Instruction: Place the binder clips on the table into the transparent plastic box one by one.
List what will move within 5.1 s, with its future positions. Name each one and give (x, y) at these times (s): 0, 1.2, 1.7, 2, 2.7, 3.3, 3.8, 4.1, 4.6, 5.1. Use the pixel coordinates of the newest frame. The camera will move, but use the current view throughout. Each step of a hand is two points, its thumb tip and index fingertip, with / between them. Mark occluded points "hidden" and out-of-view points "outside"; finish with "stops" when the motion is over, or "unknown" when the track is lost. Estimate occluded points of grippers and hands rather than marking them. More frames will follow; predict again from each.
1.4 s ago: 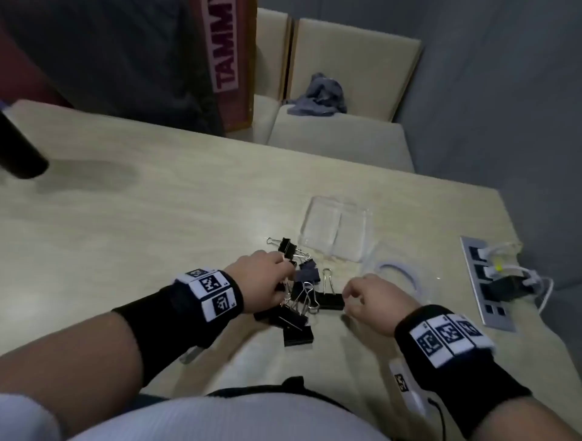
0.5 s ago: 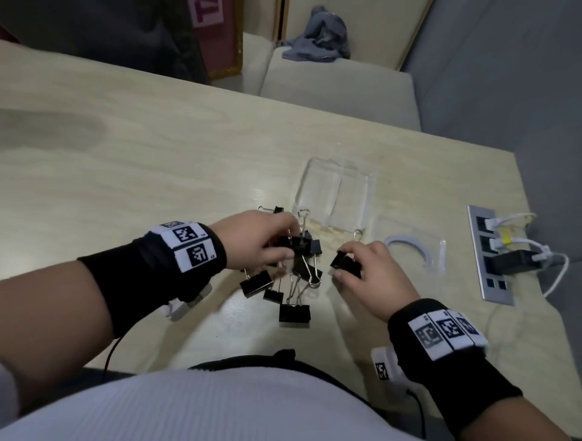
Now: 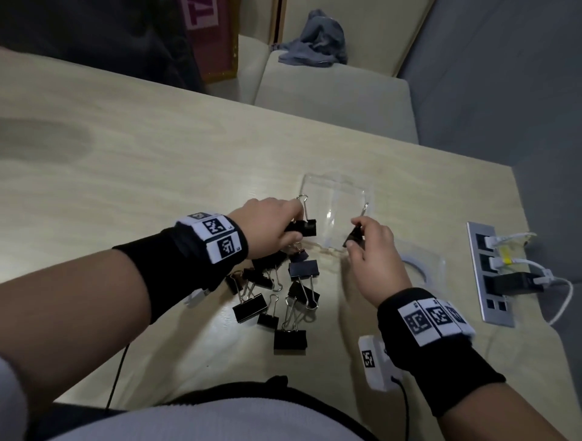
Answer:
transparent plastic box: (335, 209) (325, 221) (327, 223) (328, 231) stops
large black binder clip: (355, 236) (306, 248) (305, 258) (318, 267) (318, 267) (318, 267) hidden hidden hidden hidden
large black binder clip: (304, 269) (304, 269) (304, 269) (302, 284) (319, 303) (340, 246) (328, 262) (327, 264) (327, 258) (330, 260)
large black binder clip: (250, 307) (250, 307) (250, 307) (250, 307) (260, 292) (269, 277) (298, 212) (293, 220) (296, 215) (291, 218)
large black binder clip: (304, 295) (304, 295) (304, 295) (304, 295) (304, 295) (304, 295) (304, 295) (304, 295) (304, 295) (318, 318)
left hand: (303, 233)/(297, 218) (292, 228)/(284, 212) (292, 231)/(296, 223) (276, 263)/(281, 254) (248, 311)/(260, 300) (269, 294)/(280, 269) (301, 223)/(305, 202) (289, 223)/(296, 216) (283, 244)/(293, 215) (266, 336)/(269, 308)
right hand: (351, 239)/(352, 217) (317, 252)/(306, 240) (318, 259)/(310, 251) (322, 302)/(296, 276) (318, 303)/(318, 297) (334, 247)/(339, 237) (329, 260)/(327, 248) (334, 260)/(329, 250) (323, 279)/(319, 265) (309, 316)/(314, 289)

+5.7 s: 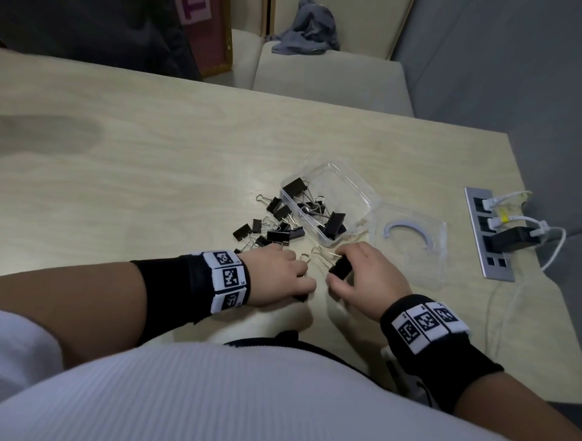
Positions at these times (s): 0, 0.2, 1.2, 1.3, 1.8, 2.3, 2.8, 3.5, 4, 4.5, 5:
transparent plastic box: (330, 199) (330, 199) (343, 212) (344, 213) (336, 216) stops
large black binder clip: (341, 267) (348, 245) (344, 232) stops
large black binder clip: (301, 295) (288, 290) (302, 216) (306, 222) (309, 207) (304, 220) (302, 214) stops
small black binder clip: (268, 282) (268, 282) (268, 282) (268, 282) (268, 282) (268, 282) (256, 301) (300, 293) (361, 208) (353, 193) (353, 193)
small black binder clip: hidden hidden hidden hidden hidden hidden hidden (287, 269) (300, 244) (313, 217) (327, 188)
left hand: (297, 286)/(309, 281) (283, 288)/(308, 282) (308, 229)/(324, 212) (308, 235)/(326, 216) (292, 217)/(305, 220) (298, 223)/(314, 206) (238, 269)/(262, 240) (283, 268)/(289, 257) (304, 277)/(309, 272) (297, 252)/(296, 242) (320, 175)/(324, 166)
right hand: (330, 276)/(336, 254) (337, 254)/(343, 231) (346, 247)/(332, 219) (347, 248)/(333, 220) (344, 247)/(336, 220) (334, 254)/(335, 220) (275, 309)/(253, 296) (307, 298)/(299, 285) (360, 219)/(360, 205) (323, 255)/(318, 248) (302, 267)/(293, 255)

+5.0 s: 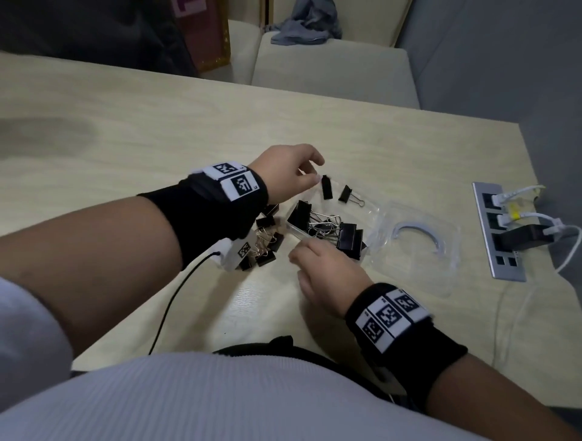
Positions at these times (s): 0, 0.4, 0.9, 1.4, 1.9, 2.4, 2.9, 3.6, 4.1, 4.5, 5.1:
small black binder clip: (326, 187) (340, 207) (340, 207) (340, 207) (340, 207) (340, 207) (340, 207) hidden hidden hidden hidden
small black binder clip: (271, 209) (272, 206) (294, 202) (317, 197) (341, 193) (316, 191) (316, 191) (316, 191) (316, 191) (316, 191) hidden
small black binder clip: hidden (274, 253) (328, 228) (371, 207) (367, 204) (365, 214) (365, 214) (365, 214) (365, 214) (365, 214) hidden
small black binder clip: (266, 258) (266, 258) (266, 258) (266, 258) (266, 258) (257, 276) (298, 251) (293, 260) (293, 260) (298, 269) (335, 219)
small black binder clip: hidden hidden hidden hidden hidden (237, 235) (245, 235) (317, 171) (332, 187) stops
small black binder clip: hidden (224, 269) (224, 269) (224, 269) (224, 269) (224, 269) (224, 269) (224, 269) (224, 269) (254, 234) (299, 182)
left hand: (318, 175)/(323, 165) (253, 230)/(271, 214) (270, 225)/(269, 215) (265, 213)/(267, 206) (319, 180)/(329, 150) (239, 248)/(250, 224) (246, 246)/(249, 233) (315, 179)/(318, 163) (247, 254)/(244, 233) (244, 265)/(249, 253) (303, 187)/(301, 173)
right hand: (301, 271)/(292, 258) (284, 267)/(271, 244) (325, 237)/(319, 225) (367, 215)/(361, 200) (368, 203)/(371, 188) (272, 292)/(247, 277) (309, 292)/(306, 275) (316, 235)/(319, 225) (313, 234)/(308, 226) (304, 288)/(296, 268) (328, 226)/(327, 212)

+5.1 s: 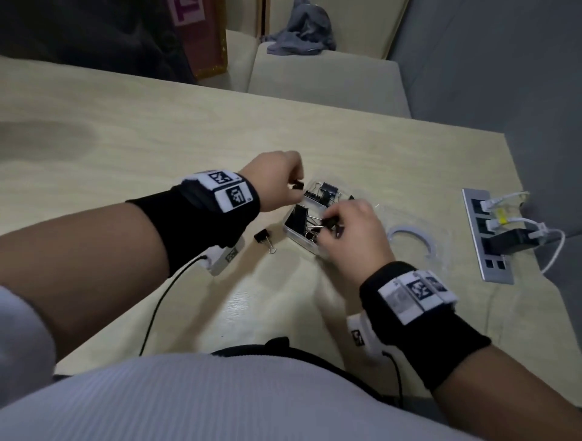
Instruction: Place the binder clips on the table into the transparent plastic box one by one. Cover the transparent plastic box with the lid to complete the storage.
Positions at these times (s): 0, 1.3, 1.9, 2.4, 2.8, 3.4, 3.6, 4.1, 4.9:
transparent plastic box: (327, 218) (327, 218) (331, 233) (320, 235) (309, 238) stops
transparent lid with handle: (416, 246) (416, 246) (411, 246) (391, 250) (414, 232) (324, 206) (310, 222) (311, 225) (312, 219)
small black binder clip: (261, 235) (311, 188) (314, 197) hidden hidden hidden hidden hidden hidden
left hand: (300, 191)/(299, 178) (317, 194)/(313, 178) (305, 243)/(311, 206) (306, 249)/(340, 243) (306, 244)/(338, 229) (290, 194)/(283, 170) (282, 204)/(272, 185) (275, 212)/(259, 207) (280, 195)/(265, 202)
right hand: (325, 230)/(324, 216) (333, 263)/(330, 232) (411, 261)/(447, 262) (409, 261)/(435, 271) (458, 225)/(470, 227) (371, 210)/(372, 205) (359, 227)/(357, 220) (357, 229)/(355, 223) (359, 219)/(366, 210)

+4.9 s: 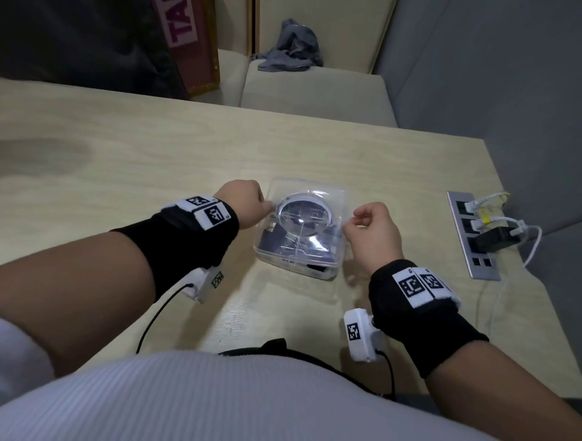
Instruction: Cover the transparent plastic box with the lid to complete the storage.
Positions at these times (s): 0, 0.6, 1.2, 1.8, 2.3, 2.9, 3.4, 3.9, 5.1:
transparent lid with handle: (304, 222) (275, 175) (272, 175) (276, 183) (305, 213) (308, 228) (304, 227) stops
left hand: (273, 201)/(259, 208) (235, 161)/(233, 157) (228, 160)/(228, 158) (234, 165)/(234, 161) (265, 189)/(265, 184) (280, 204)/(270, 198) (268, 204)/(257, 207) (266, 209)/(252, 217) (258, 219)/(254, 226)
right hand: (349, 221)/(355, 213) (310, 264)/(309, 230) (310, 253)/(311, 236) (326, 237)/(322, 229) (368, 222)/(356, 223) (348, 233)/(354, 224) (345, 231)/(348, 227) (339, 232)/(347, 229) (340, 232)/(347, 233)

